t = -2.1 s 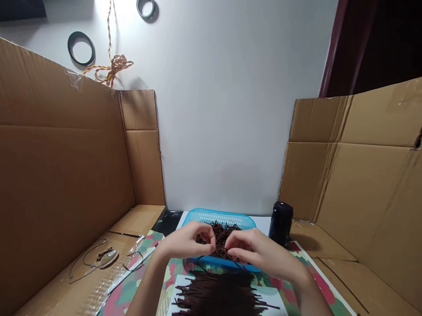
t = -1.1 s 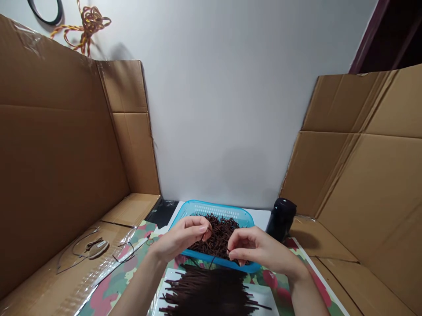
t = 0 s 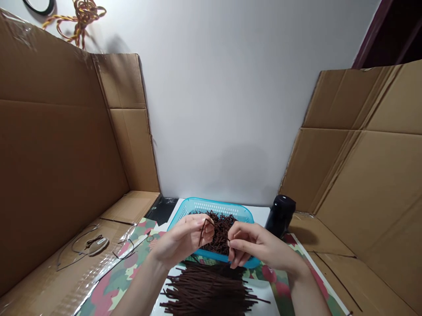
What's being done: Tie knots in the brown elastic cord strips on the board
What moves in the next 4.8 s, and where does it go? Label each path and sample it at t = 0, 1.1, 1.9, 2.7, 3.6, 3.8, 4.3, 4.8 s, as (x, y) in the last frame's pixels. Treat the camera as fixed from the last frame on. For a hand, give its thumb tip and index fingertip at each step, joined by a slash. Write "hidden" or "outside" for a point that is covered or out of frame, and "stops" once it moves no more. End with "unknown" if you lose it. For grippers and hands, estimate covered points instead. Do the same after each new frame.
brown elastic cord strip: (218, 230) (220, 224) (222, 233) (230, 232) (225, 231) (227, 233) (221, 240) (219, 226)
left hand: (207, 222)/(212, 227) (199, 215)/(201, 221) (204, 219)/(212, 219) (221, 226)/(221, 219) (222, 234)/(223, 223) (223, 234)/(222, 219) (216, 235)/(212, 231) (211, 228)/(204, 227)
right hand: (228, 242)/(231, 245) (236, 242)/(234, 242) (243, 241)/(243, 242) (228, 239)/(236, 232) (224, 236)/(232, 233) (222, 239)/(231, 234) (227, 235)/(229, 232) (226, 231)/(229, 219)

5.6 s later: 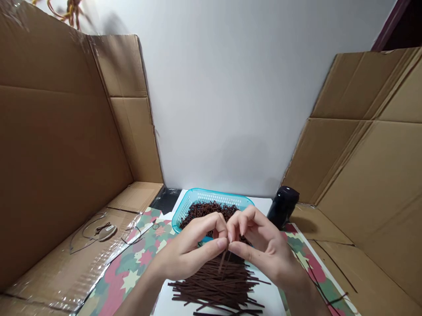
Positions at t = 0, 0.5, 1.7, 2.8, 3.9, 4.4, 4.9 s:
brown elastic cord strip: (226, 250) (223, 248) (229, 242) (230, 245) (238, 246) (238, 260) (235, 268)
left hand: (228, 237)/(222, 249) (217, 244)/(206, 249) (232, 247)/(225, 245) (231, 249)/(221, 242) (231, 254)/(233, 252) (230, 261)/(224, 276) (229, 266)/(213, 276)
right hand: (234, 242)/(246, 238) (243, 250)/(249, 239) (241, 239)/(236, 228) (235, 238)/(234, 244) (237, 232)/(241, 254) (241, 247)/(252, 270) (242, 253)/(256, 278)

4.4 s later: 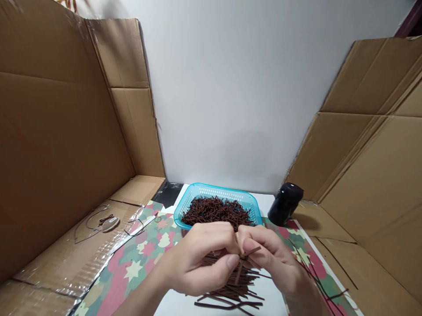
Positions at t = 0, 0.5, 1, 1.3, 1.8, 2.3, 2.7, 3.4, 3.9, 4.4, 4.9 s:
brown elastic cord strip: (242, 256) (239, 265) (234, 238) (237, 248) (233, 220) (235, 220) (234, 215) (230, 215) (235, 218) stops
left hand: (234, 257)/(227, 272) (233, 263)/(216, 271) (234, 236)/(223, 249) (237, 243)/(223, 255) (227, 224)/(222, 239) (234, 227)/(230, 240) (234, 221)/(229, 216) (229, 221)/(226, 221) (227, 224)/(224, 226) (232, 225)/(233, 223) (235, 226)/(234, 224)
right hand: (245, 243)/(256, 266) (247, 249)/(260, 275) (238, 242)/(239, 237) (240, 252)/(244, 248) (246, 223)/(251, 215) (242, 215)/(240, 213) (239, 213)/(238, 219) (236, 213)/(235, 219) (241, 207)/(240, 214) (239, 211)/(238, 216) (238, 212)/(238, 217)

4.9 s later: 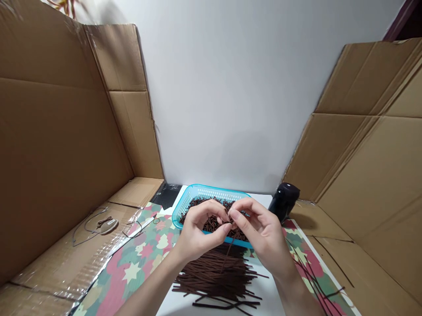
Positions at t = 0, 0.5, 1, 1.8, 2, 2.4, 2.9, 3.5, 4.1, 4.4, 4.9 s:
brown elastic cord strip: (231, 220) (228, 219) (227, 219) (226, 216) (224, 221) (222, 234) (222, 243) hidden hidden hidden hidden
brown elastic cord strip: hidden hidden hidden hidden hidden hidden hidden hidden hidden (232, 259) (224, 265)
left hand: (230, 226)/(229, 224) (228, 224)/(223, 223) (225, 223)/(223, 222) (223, 218)/(218, 205) (223, 223)/(219, 213) (222, 233)/(216, 222) (219, 240)/(209, 226) (191, 204)/(191, 204) (231, 257)/(230, 259) (227, 265)/(227, 271) (217, 265)/(209, 269)
right hand: (233, 212)/(233, 217) (233, 212)/(232, 216) (234, 209)/(232, 212) (235, 222)/(241, 208) (228, 227)/(239, 220) (226, 239)/(235, 234) (226, 248)/(240, 244) (279, 218)/(284, 213) (241, 241)/(235, 242) (244, 251)/(238, 247) (230, 267)/(233, 270)

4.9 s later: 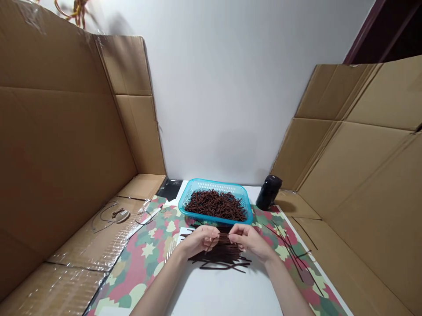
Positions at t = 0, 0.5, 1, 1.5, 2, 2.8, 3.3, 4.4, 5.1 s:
left hand: (219, 234)/(213, 239) (213, 226)/(211, 231) (215, 225)/(215, 230) (224, 229)/(224, 232) (227, 234)/(226, 234) (224, 231)/(222, 235) (223, 233)/(225, 233) (222, 232)/(223, 233) (218, 238)/(215, 242)
right hand: (228, 235)/(230, 239) (234, 238)/(235, 242) (238, 234)/(238, 237) (232, 234)/(232, 234) (229, 239)/(232, 238) (228, 229)/(229, 231) (229, 226)/(227, 229) (227, 233)/(223, 232) (230, 238)/(234, 239)

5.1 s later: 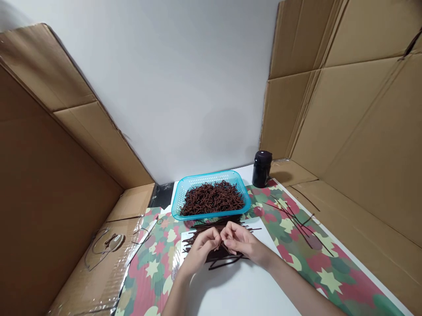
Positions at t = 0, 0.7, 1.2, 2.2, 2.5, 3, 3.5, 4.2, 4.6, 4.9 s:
brown elastic cord strip: (222, 241) (219, 236) (222, 234) (223, 237) (223, 240) (223, 244) (222, 241) (220, 239) (221, 235) (206, 218)
left hand: (217, 242)/(215, 247) (215, 235)/(217, 234) (219, 233)/(217, 232) (223, 236)/(220, 235) (222, 241)/(218, 238) (225, 247)/(220, 243) (226, 244)/(225, 244) (219, 243)/(219, 243) (221, 238)/(221, 241) (207, 224)/(207, 220)
right hand: (227, 241)/(234, 238) (227, 236)/(234, 234) (227, 233)/(234, 232) (225, 235)/(234, 233) (226, 237)/(234, 234) (227, 243)/(234, 236) (223, 237)/(223, 239) (221, 235)/(223, 240) (227, 225)/(225, 230) (237, 212)/(235, 221)

